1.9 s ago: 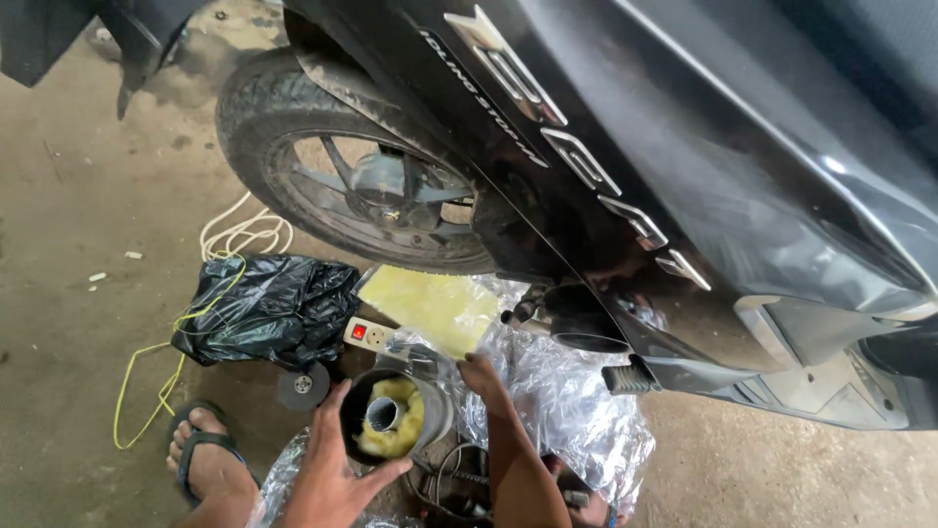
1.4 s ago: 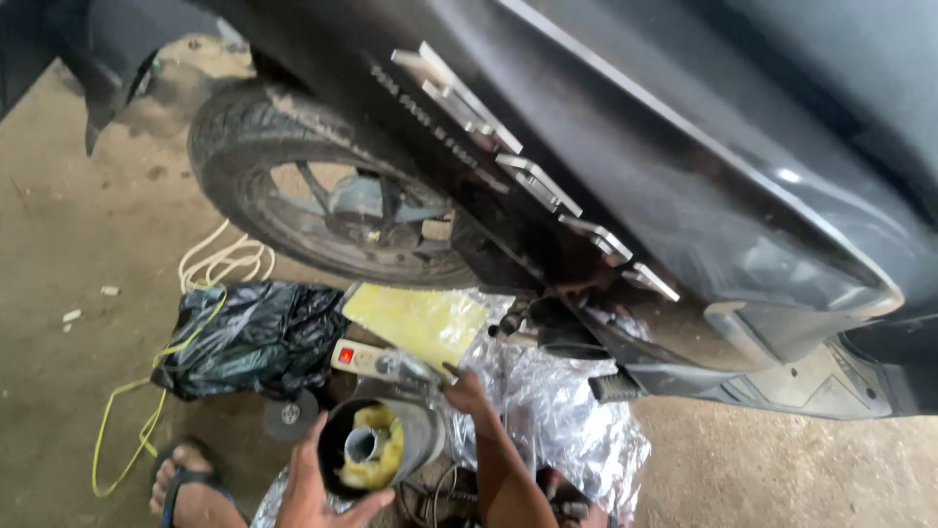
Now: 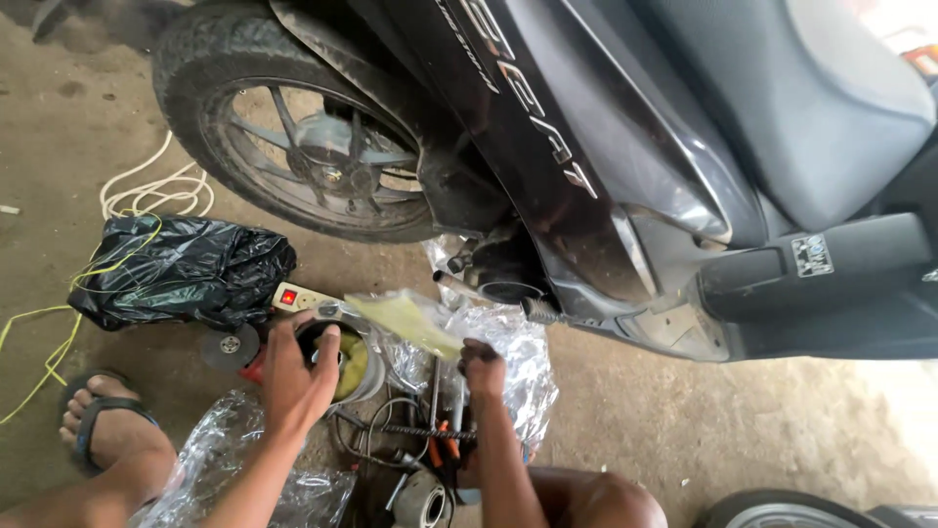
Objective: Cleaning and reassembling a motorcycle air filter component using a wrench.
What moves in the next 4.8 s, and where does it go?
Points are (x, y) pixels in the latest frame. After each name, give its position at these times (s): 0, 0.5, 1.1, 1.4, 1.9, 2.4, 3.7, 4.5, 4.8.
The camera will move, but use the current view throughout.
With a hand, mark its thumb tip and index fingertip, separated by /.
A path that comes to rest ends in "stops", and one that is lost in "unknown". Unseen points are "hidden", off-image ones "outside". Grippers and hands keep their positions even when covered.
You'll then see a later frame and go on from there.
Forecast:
yellow fiber wool sheet: (406, 323) (428, 361) (426, 359) (441, 336) (445, 338) (459, 378) (423, 348) (496, 217) (497, 234)
clear plastic bag: (406, 326) (410, 341) (431, 336) (447, 314) (447, 313) (396, 307) (417, 331) (410, 329) (339, 286)
left hand: (334, 335)/(311, 315) (331, 333)/(314, 323) (319, 334)/(305, 322) (307, 334)/(298, 321) (284, 337)/(293, 320) (295, 330)/(299, 316) (323, 341)/(326, 323) stops
right hand: (472, 360)/(467, 342) (492, 332)/(491, 323) (474, 333)/(474, 317) (472, 374)/(487, 368) (454, 364)/(478, 356) (464, 362)/(461, 333) (497, 326)/(487, 305) (538, 290)/(537, 290) (542, 297)/(550, 292)

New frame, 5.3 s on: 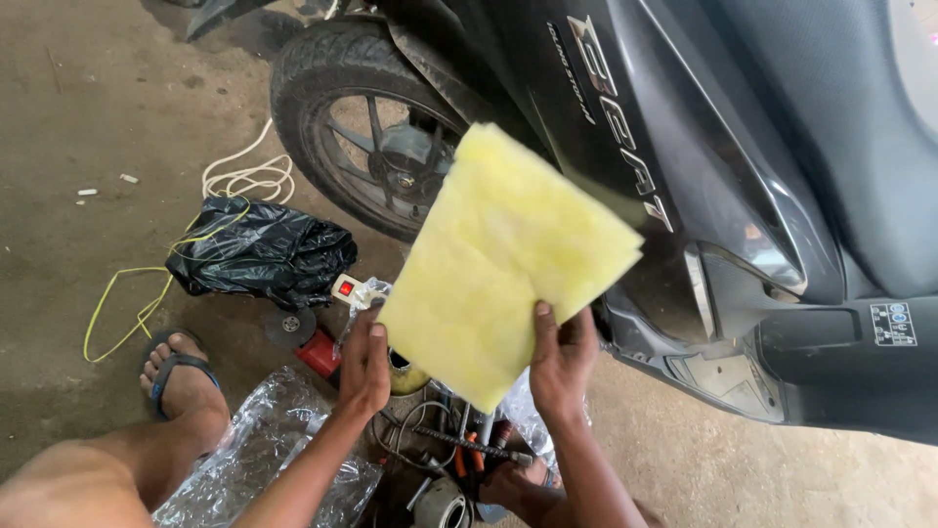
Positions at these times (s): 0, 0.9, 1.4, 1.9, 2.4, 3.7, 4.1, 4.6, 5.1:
yellow fiber wool sheet: (506, 261) (437, 334) (458, 313) (441, 349) (449, 345) (475, 341) (457, 345) (455, 354) (429, 345)
left hand: (377, 327)/(397, 317) (395, 333)/(393, 318) (402, 339)/(400, 324) (402, 341)/(398, 323) (402, 341)/(400, 324) (383, 337)/(400, 323) (415, 350)/(412, 332) (418, 349)/(416, 331) (401, 347)/(390, 303)
right hand: (537, 304)/(542, 298) (471, 357)/(471, 350) (516, 304)/(488, 297) (458, 353)/(457, 318) (481, 305)/(483, 289) (496, 329)/(495, 336) (457, 325)/(458, 313) (449, 339)/(456, 345) (444, 351)/(437, 335)

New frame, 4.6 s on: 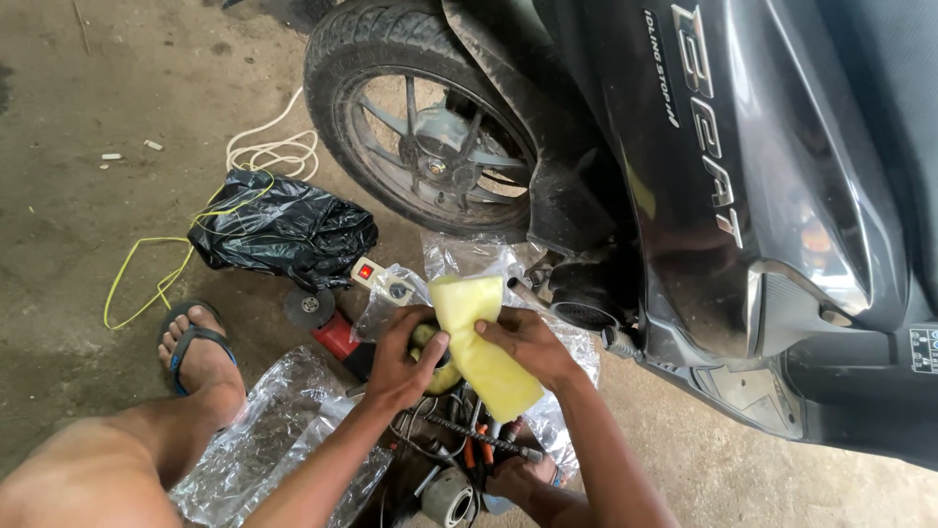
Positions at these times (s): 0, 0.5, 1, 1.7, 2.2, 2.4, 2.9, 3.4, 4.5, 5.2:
yellow fiber wool sheet: (481, 343) (456, 332) (449, 336) (484, 358) (489, 355) (483, 356) (472, 344) (466, 335) (470, 307) (470, 307)
round metal canister with inner tube: (435, 362) (441, 361) (443, 363) (473, 373) (472, 362) (469, 361) (465, 356) (452, 347) (453, 347) (447, 329)
left hand: (444, 336)/(441, 317) (427, 333)/(417, 287) (434, 342)/(431, 333) (451, 360)/(465, 346) (443, 356)/(461, 338) (438, 355)/(460, 340) (432, 352)/(456, 337) (415, 341)/(438, 316) (425, 334)/(424, 307) (413, 313)/(414, 299)
right hand: (476, 328)/(481, 334) (469, 339)/(462, 322) (459, 345)/(455, 341) (491, 391)/(476, 357) (506, 366)/(514, 343) (490, 387)/(499, 352) (494, 377)/(485, 356) (487, 373)/(487, 337) (513, 381)/(517, 371) (484, 419)/(485, 414)

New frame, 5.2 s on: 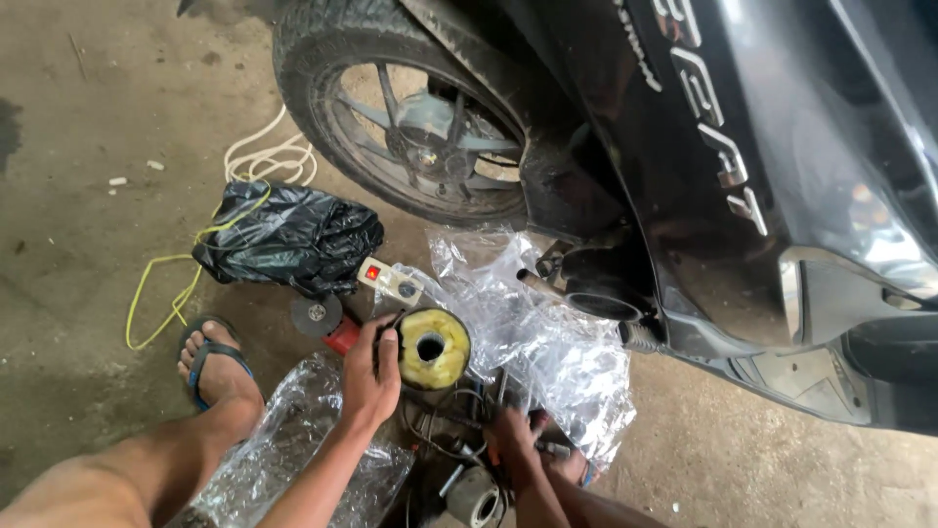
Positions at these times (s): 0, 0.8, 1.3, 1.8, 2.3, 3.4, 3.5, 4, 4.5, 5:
yellow fiber wool sheet: (438, 337) (438, 337) (438, 337) (438, 337) (438, 337) (419, 361) (428, 366) (445, 367) (430, 371) (438, 371)
round metal canister with inner tube: (431, 349) (435, 346) (419, 330) (430, 334) (438, 340) (454, 363) (462, 370) stops
T-handle socket wrench: (472, 424) (501, 439) (491, 413) (538, 393) (674, 457) (527, 423) (530, 423) (572, 457) (643, 419) (571, 362)
left hand: (391, 336)/(395, 319) (397, 331)/(401, 314) (380, 319)/(384, 304) (391, 322)/(396, 305) (400, 326)/(404, 309) (420, 347)/(423, 328) (428, 354)/(432, 334) (431, 353)/(433, 331) (429, 354)/(434, 332) (433, 355)/(440, 335)
right hand: (494, 424)/(496, 418) (489, 453)/(492, 437) (484, 440)/(480, 423) (547, 396)/(557, 394) (744, 470)/(735, 470) (567, 421)/(584, 422) (569, 420)/(586, 422) (615, 455)/(628, 465) (716, 427)/(731, 460) (625, 344)/(637, 366)

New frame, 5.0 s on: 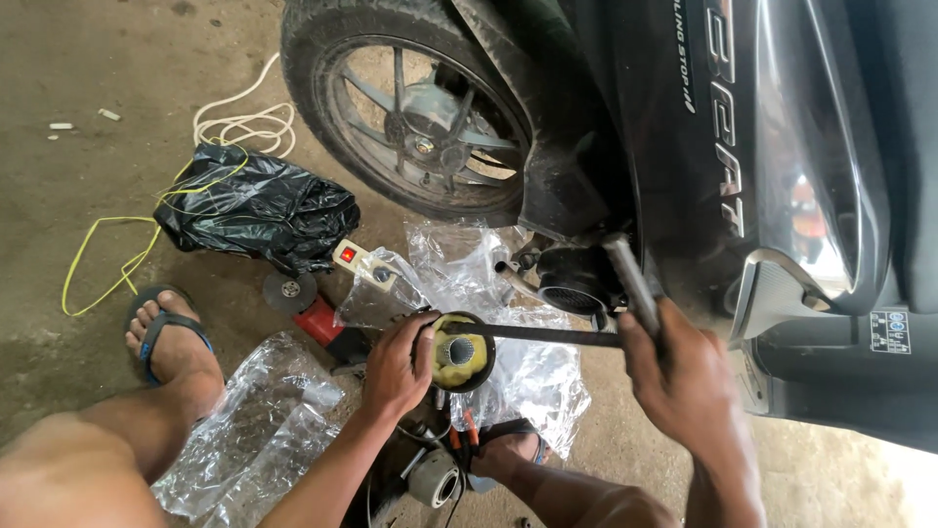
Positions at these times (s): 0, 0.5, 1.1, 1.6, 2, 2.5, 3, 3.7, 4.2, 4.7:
yellow fiber wool sheet: (463, 342) (462, 345) (465, 337) (456, 329) (452, 330) (445, 336) (434, 331) (416, 322) (425, 321) (428, 343)
round metal canister with inner tube: (459, 352) (455, 354) (459, 348) (444, 331) (440, 336) (442, 347) (422, 326) (409, 327) (423, 331) (429, 337)
T-handle socket wrench: (586, 337) (535, 333) (588, 350) (527, 331) (566, 340) (542, 347) (525, 362) (441, 368) (419, 334) (567, 363)
left hand: (429, 335)/(435, 317) (422, 331)/(431, 314) (430, 333)/(433, 314) (412, 324)/(412, 304) (405, 323)/(407, 304) (404, 326)/(411, 310) (383, 315)/(388, 295) (368, 318)/(376, 302) (388, 327)/(394, 319) (389, 323)/(398, 312)
right hand: (625, 327)/(633, 346) (557, 319)/(570, 332) (618, 348)/(633, 358) (551, 331)/(564, 331) (599, 335)/(617, 330) (559, 335)/(572, 331) (543, 358)/(558, 346) (468, 389)/(477, 381) (440, 352)/(453, 350) (611, 368)/(630, 373)

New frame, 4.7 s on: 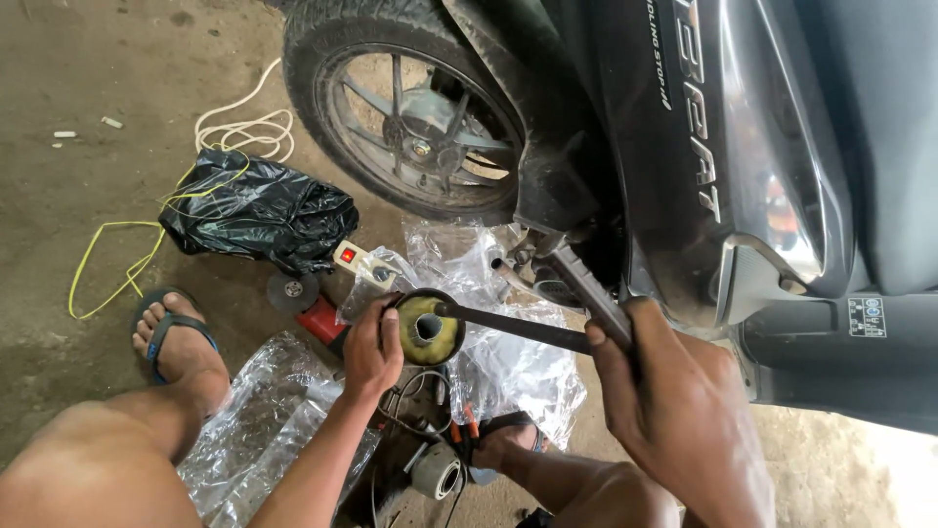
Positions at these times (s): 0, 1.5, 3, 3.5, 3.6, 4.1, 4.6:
yellow fiber wool sheet: (429, 323) (445, 324) (445, 338) (444, 338) (443, 340) (437, 336) (430, 341)
round metal canister with inner tube: (428, 327) (450, 333) (448, 349) stops
T-handle socket wrench: (560, 336) (512, 341) (530, 366) (522, 377) (541, 378) (555, 356) (532, 326)
left hand: (390, 314)/(397, 304) (416, 327)/(418, 309) stops
right hand: (600, 339)/(617, 343) (538, 354)/(554, 345) (551, 358)/(563, 355) (542, 374)/(557, 377) (567, 377)/(578, 375) (584, 354)/(600, 356) (552, 315)/(569, 321)

